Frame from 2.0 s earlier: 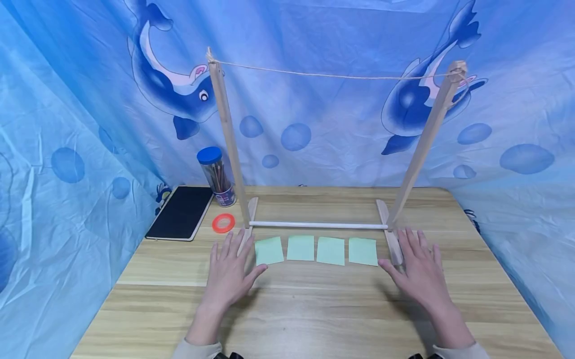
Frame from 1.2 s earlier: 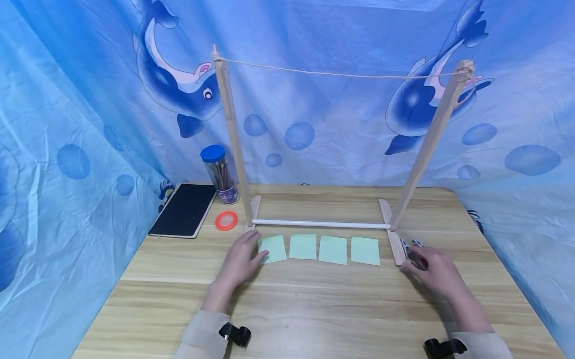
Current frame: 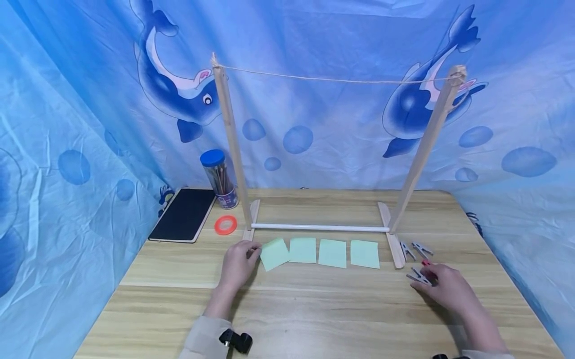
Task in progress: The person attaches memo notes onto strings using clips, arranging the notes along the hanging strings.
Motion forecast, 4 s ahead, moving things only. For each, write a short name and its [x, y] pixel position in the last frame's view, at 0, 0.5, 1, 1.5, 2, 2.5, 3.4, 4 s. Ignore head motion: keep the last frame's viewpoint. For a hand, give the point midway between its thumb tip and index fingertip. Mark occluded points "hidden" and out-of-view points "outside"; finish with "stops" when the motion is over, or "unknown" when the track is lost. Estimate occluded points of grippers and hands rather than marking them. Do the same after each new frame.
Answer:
green memo note: [274, 254] [267, 243] [267, 218] [264, 187] [263, 159] [261, 142] [250, 114] [245, 107]
gray clothespin: [420, 277] [419, 266] [417, 249] [394, 216] [368, 188] [343, 142] [273, 54] [247, 54]
left hand: [254, 249] [250, 244] [247, 225] [240, 185] [238, 155] [235, 130] [224, 96] [219, 89]
right hand: [414, 281] [410, 267] [411, 248] [389, 217] [364, 185] [338, 137] [268, 37] [238, 27]

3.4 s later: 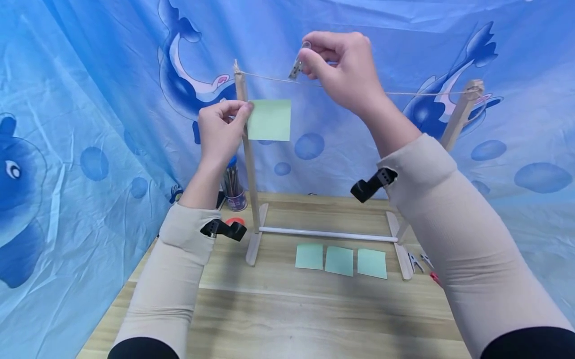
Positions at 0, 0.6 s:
gray clothespin: [298, 64] [271, 63]
right hand: [294, 47] [264, 37]

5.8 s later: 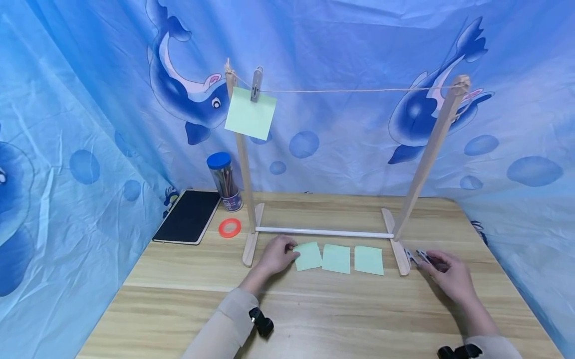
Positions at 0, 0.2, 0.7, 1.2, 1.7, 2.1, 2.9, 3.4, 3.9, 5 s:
green memo note: [307, 256] [306, 262] [305, 248] [301, 236] [292, 238] [298, 229] [302, 201] [313, 179] [318, 155] [309, 130]
red clothespin: hidden hidden [443, 277] [445, 282] [448, 267] [445, 256] [415, 226] [394, 192] [379, 138] [317, 79]
left hand: [294, 252] [293, 253] [287, 244] [282, 238] [278, 232] [281, 224] [281, 194] [289, 176] [290, 133] [286, 108]
right hand: [422, 259] [422, 262] [438, 277] [447, 289] [455, 272] [452, 254] [421, 222] [399, 188] [382, 129] [308, 50]

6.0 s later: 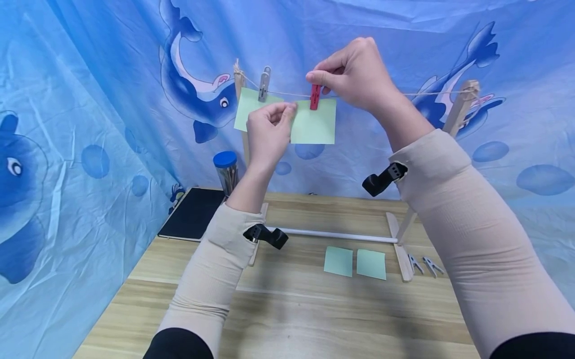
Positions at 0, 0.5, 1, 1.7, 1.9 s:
left hand: [292, 103] [292, 104] [290, 104] [281, 115] [284, 126]
right hand: [304, 72] [302, 82] stops

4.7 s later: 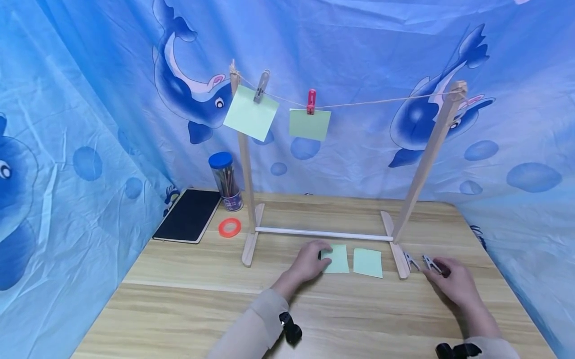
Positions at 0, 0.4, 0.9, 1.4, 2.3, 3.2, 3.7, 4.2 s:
green memo note: [335, 259] [335, 244] [336, 223] [339, 218] [351, 184] [363, 151] [368, 138] [368, 133]
gray clothespin: [431, 264] [438, 262] [438, 252] [441, 248] [433, 196] [417, 131] [407, 90] [384, 89]
left hand: [328, 257] [321, 245] [323, 225] [321, 213] [330, 172] [341, 142] [344, 127] [344, 122]
right hand: [427, 268] [441, 264] [447, 252] [449, 243] [440, 190] [421, 125] [405, 80] [376, 68]

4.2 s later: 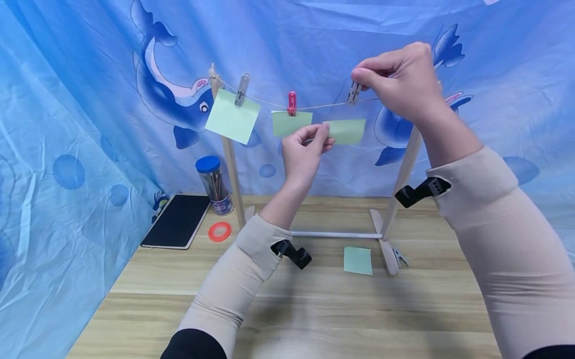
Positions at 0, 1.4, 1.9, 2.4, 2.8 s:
gray clothespin: [356, 90] [346, 105] [344, 109] stops
left hand: [325, 123] [323, 114] [323, 114] [322, 114] [311, 132]
right hand: [351, 69] [337, 86] [335, 91] stops

